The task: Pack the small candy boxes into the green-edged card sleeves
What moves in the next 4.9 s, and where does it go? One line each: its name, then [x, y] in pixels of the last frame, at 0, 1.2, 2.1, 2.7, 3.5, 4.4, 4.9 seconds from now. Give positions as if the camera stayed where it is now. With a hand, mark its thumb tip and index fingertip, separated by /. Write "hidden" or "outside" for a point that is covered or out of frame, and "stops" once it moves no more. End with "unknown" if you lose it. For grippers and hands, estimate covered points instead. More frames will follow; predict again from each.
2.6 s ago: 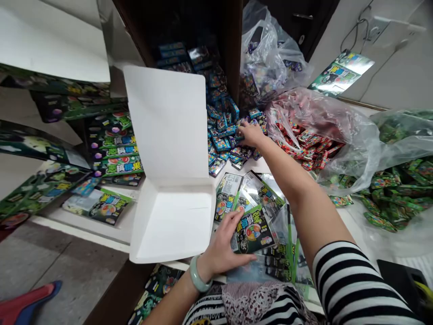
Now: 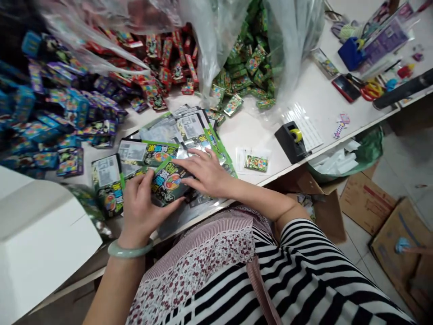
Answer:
green-edged card sleeve: [169, 181] [162, 213] [122, 240] [139, 234] [183, 203] [150, 231] [143, 231]
small blue candy box: [184, 162] [173, 184] hidden hidden hidden hidden hidden
left hand: [182, 196]/[152, 167] [172, 207]/[155, 189] [148, 200]/[148, 204] [158, 209]/[159, 204] [162, 193]/[158, 190] [156, 200]/[159, 199] [165, 195]/[158, 196]
right hand: [180, 180]/[172, 164] [186, 186]/[185, 176] [158, 198]/[172, 192] [180, 196]/[174, 195] [252, 149]/[251, 150] [164, 190]/[171, 189] [164, 188]/[168, 187]

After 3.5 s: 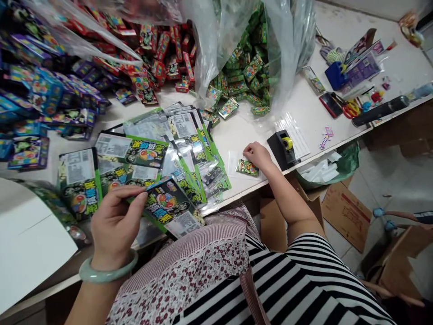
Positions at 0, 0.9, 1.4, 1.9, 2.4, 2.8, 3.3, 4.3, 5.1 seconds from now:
green-edged card sleeve: [170, 207] [162, 220] [161, 218] outside outside outside outside outside outside
green-edged card sleeve: [132, 150] [132, 150] [132, 150] [132, 150] [132, 150] [124, 152] [133, 143] [129, 201] [118, 192]
left hand: [147, 195]/[143, 191] [140, 202]/[144, 202] [151, 196]/[143, 198] outside [60, 230]/[33, 216] [70, 240]/[46, 225] [47, 238]/[13, 237] [106, 197]/[113, 192] [92, 205]/[110, 197]
right hand: [245, 153]/[244, 154] [151, 191]/[158, 191] [150, 189]/[155, 188] [150, 160]/[149, 157] [170, 161]/[166, 155] [153, 168]/[146, 141] [148, 138]/[158, 135] [154, 179]/[150, 160] [122, 196]/[129, 185]

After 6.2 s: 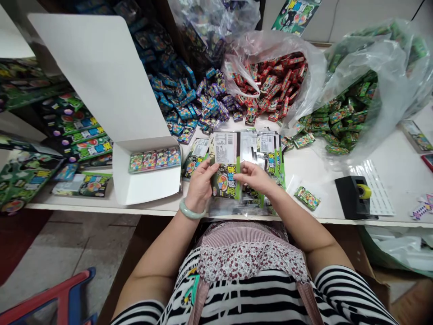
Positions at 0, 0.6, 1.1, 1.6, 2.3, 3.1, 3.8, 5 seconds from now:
green-edged card sleeve: [226, 165] [237, 195] [241, 206] [240, 205] [233, 209] [238, 207] [238, 201] [241, 202]
left hand: [220, 164]/[219, 160] [226, 180]/[218, 160] [229, 188]/[229, 179] [229, 183]/[226, 181] [221, 187]/[221, 188] [231, 186]/[228, 185] [235, 179]/[230, 177] [234, 180]/[232, 181]
right hand: [230, 174]/[237, 171] [250, 194]/[252, 172] [251, 184]/[251, 183] [246, 184]/[251, 184] [239, 188]/[239, 187] [245, 185]/[243, 183] [303, 178]/[301, 179] [236, 177]/[240, 178]

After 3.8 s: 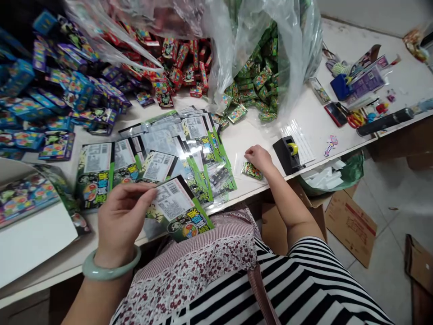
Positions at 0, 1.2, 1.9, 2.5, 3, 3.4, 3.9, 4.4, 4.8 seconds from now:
green-edged card sleeve: [179, 209] [181, 211] [181, 210] [142, 179] stops
white sticker sheet: [244, 166] [244, 166] [244, 166] [244, 166] [256, 163] [255, 155] [253, 147] [247, 147] [242, 148]
left hand: [157, 190]/[147, 190] [145, 196]/[149, 196] [159, 193]/[154, 185] [212, 164]/[211, 157] [248, 176]/[254, 166] [244, 159]/[241, 153] [237, 142]/[229, 136] [232, 142]/[226, 130] [228, 144]/[225, 136]
right hand: [247, 156]/[245, 156] [153, 188]/[160, 188] [162, 180]/[159, 176] [263, 167]/[267, 160] [265, 163]/[265, 159] [273, 155]/[276, 149] [269, 148]/[276, 137] [264, 149]/[268, 135] [261, 147]/[259, 143]

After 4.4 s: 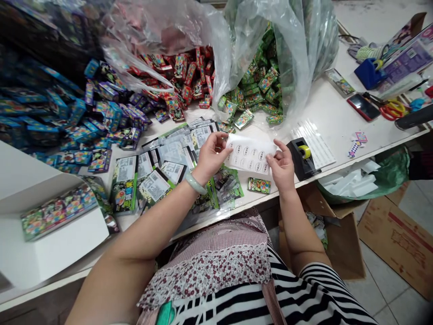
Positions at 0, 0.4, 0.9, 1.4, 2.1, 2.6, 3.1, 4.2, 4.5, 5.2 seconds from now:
white sticker sheet: [250, 154] [245, 155] [244, 167] [240, 174] [235, 178] [233, 185] [233, 180] [234, 186] [233, 185] [236, 163]
left hand: [233, 150]/[227, 138] [229, 153]/[226, 145] [225, 153]/[224, 154] [226, 158]/[219, 152] [224, 161]/[221, 158] [224, 161]/[220, 165] [228, 164]/[223, 158] [225, 161]/[220, 168] [225, 160]/[220, 166] [222, 155]/[217, 150]
right hand: [267, 155]/[273, 140] [263, 153]/[263, 148] [262, 158]/[262, 154] [258, 160]/[261, 159] [248, 166]/[252, 162] [245, 166]/[249, 170] [243, 165]/[249, 168] [246, 169]/[252, 172] [246, 168]/[252, 171] [264, 190]/[261, 181]

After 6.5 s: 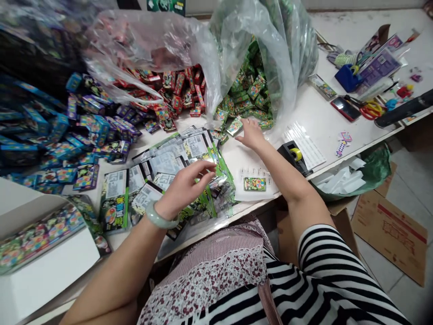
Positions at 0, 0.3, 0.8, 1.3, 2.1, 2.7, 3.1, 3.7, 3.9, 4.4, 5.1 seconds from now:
green-edged card sleeve: [147, 200] [147, 200] [147, 200] [147, 200] [156, 199] [169, 159] [164, 176] [167, 196] [171, 198] [165, 198] [158, 193]
small green candy box: [235, 126] [235, 125] [187, 175] [172, 225] [196, 198] [195, 184] [186, 166] [182, 192] [184, 191] [182, 180] [184, 182]
left hand: [213, 175]/[216, 170] [189, 186]/[192, 183] [190, 185]/[187, 180] [160, 215]/[165, 210] [155, 232]/[175, 198] [175, 187]/[156, 152] [165, 199]/[149, 159] [167, 221]/[149, 182] [170, 225]/[154, 185] [168, 225]/[150, 185] [169, 217]/[136, 184]
right hand: [238, 140]/[242, 124] [235, 135]/[240, 118] [196, 191]/[192, 157] [188, 229]/[145, 216] [196, 203]/[192, 182] [198, 195]/[193, 173] [189, 194]/[180, 158] [193, 204]/[166, 187] [194, 202]/[165, 185] [184, 197]/[166, 171] [183, 199]/[174, 173]

